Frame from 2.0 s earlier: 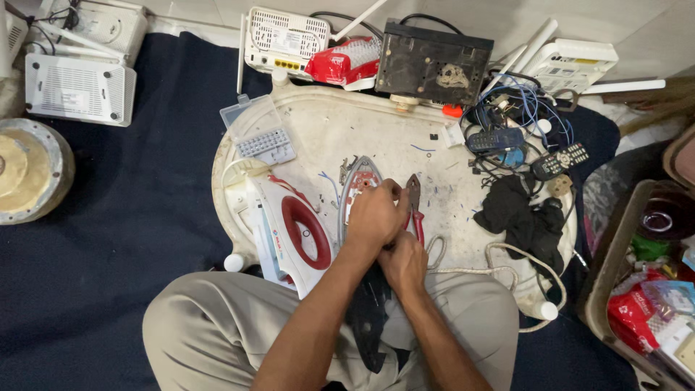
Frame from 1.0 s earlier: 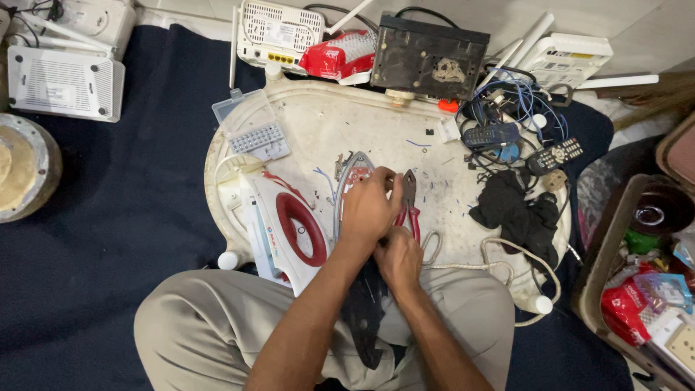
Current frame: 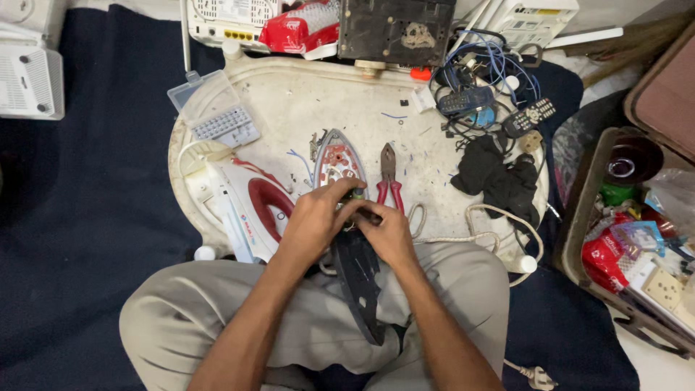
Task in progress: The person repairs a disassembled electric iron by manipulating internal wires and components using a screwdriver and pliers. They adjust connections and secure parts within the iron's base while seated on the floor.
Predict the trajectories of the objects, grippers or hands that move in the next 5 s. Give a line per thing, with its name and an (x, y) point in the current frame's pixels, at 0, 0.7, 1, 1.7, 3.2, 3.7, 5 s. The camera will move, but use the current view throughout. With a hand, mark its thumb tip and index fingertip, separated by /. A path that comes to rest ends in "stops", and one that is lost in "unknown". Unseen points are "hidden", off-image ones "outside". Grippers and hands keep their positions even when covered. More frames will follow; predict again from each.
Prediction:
metal iron soleplate with wiring: (340, 174) (338, 175) (343, 175) (355, 178) (350, 178) (347, 176) (344, 175)

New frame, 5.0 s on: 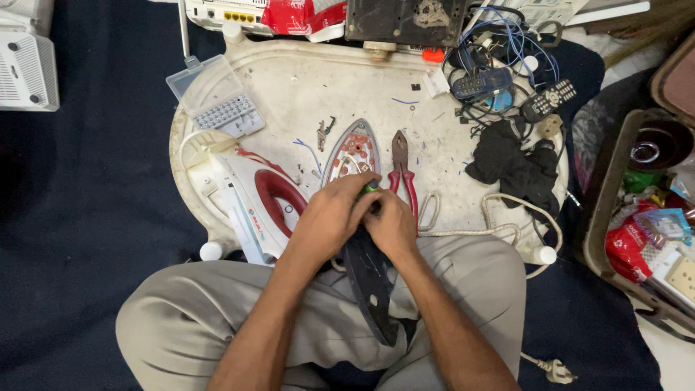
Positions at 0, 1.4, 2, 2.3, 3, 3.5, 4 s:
green-handled screwdriver: (370, 189) (355, 190) (343, 186) (347, 187) (330, 175) stops
left hand: (374, 196)/(372, 174) (355, 203)/(355, 176) (348, 195)/(339, 178) (349, 196)/(343, 175) (334, 179)/(319, 161) (325, 175)/(313, 162) (326, 176)/(314, 161)
right hand: (362, 206)/(372, 192) (365, 198)/(366, 186) (367, 198)/(365, 190) (365, 201)/(363, 189) (363, 206)/(362, 193) (359, 206)/(363, 184) (362, 207)/(356, 182)

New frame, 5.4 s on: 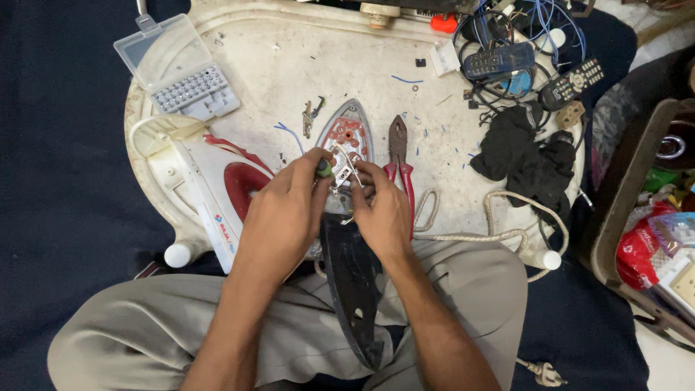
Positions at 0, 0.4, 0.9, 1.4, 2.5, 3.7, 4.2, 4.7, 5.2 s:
green-handled screwdriver: (325, 171) (338, 176) (341, 179) (337, 177) (317, 173) (336, 153) (341, 156) (346, 152) (350, 151)
metal iron soleplate with wiring: (344, 153) (343, 152) (344, 151) (346, 152) (347, 152) (355, 151) (360, 155) stops
left hand: (327, 182)/(320, 156) (339, 191)/(334, 162) (343, 190)/(339, 163) (342, 186)/(338, 159) (330, 182)/(318, 159) (341, 161)/(332, 139) (344, 165)/(340, 140) (349, 163)/(343, 137) (349, 162)/(349, 136)
right hand: (353, 185)/(359, 164) (350, 189)/(372, 160) (344, 195)/(365, 156) (342, 196)/(359, 162) (358, 181)/(357, 163) (349, 185)/(346, 172) (352, 184)/(351, 174) (359, 175)/(365, 152) (361, 177)/(360, 150)

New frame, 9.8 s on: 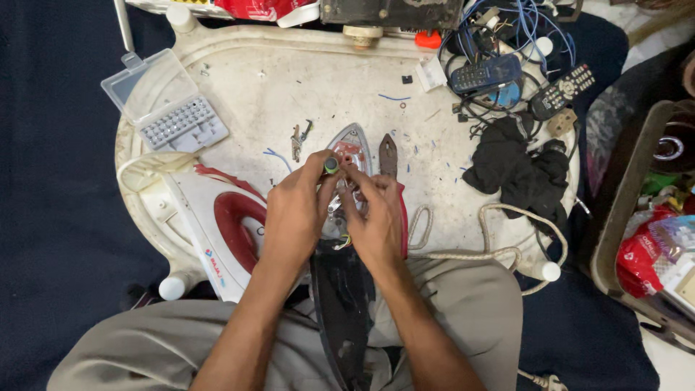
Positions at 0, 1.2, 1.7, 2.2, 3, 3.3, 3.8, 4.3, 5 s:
metal iron soleplate with wiring: (346, 176) (341, 175) (338, 174) (332, 173) (334, 180) stops
left hand: (335, 177)/(328, 153) (340, 175)/(335, 150) (340, 176)/(341, 143) (337, 174)/(336, 147) (337, 174)/(339, 153) (337, 170)/(335, 149) (336, 171)/(333, 150) (332, 181)/(350, 143) (347, 177)/(341, 169)
right hand: (345, 194)/(346, 165) (341, 185)/(344, 167) (340, 184)/(342, 166) (332, 186)/(340, 161) (337, 182)/(337, 161) (339, 181)/(342, 171) (338, 178)/(335, 161) (341, 181)/(342, 171) (335, 176)/(346, 164)

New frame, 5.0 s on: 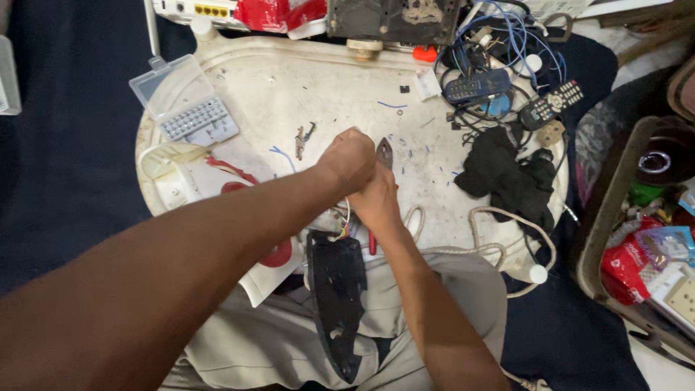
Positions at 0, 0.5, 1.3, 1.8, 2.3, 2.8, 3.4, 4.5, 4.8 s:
left hand: (354, 177)/(349, 169) (365, 177)/(359, 174) (351, 183)/(351, 176) (364, 180)/(356, 177) (362, 187)/(355, 183) (355, 185)/(346, 174) (358, 190)/(350, 185) (368, 175)/(360, 170) (361, 176)/(361, 167)
right hand: (342, 175)/(353, 163) (336, 184)/(355, 162) (339, 185)/(350, 169) (348, 181)/(351, 177) (344, 186)/(347, 166) (341, 193)/(347, 158) (340, 190)/(348, 173) (346, 179)/(353, 177) (345, 178)/(355, 177)

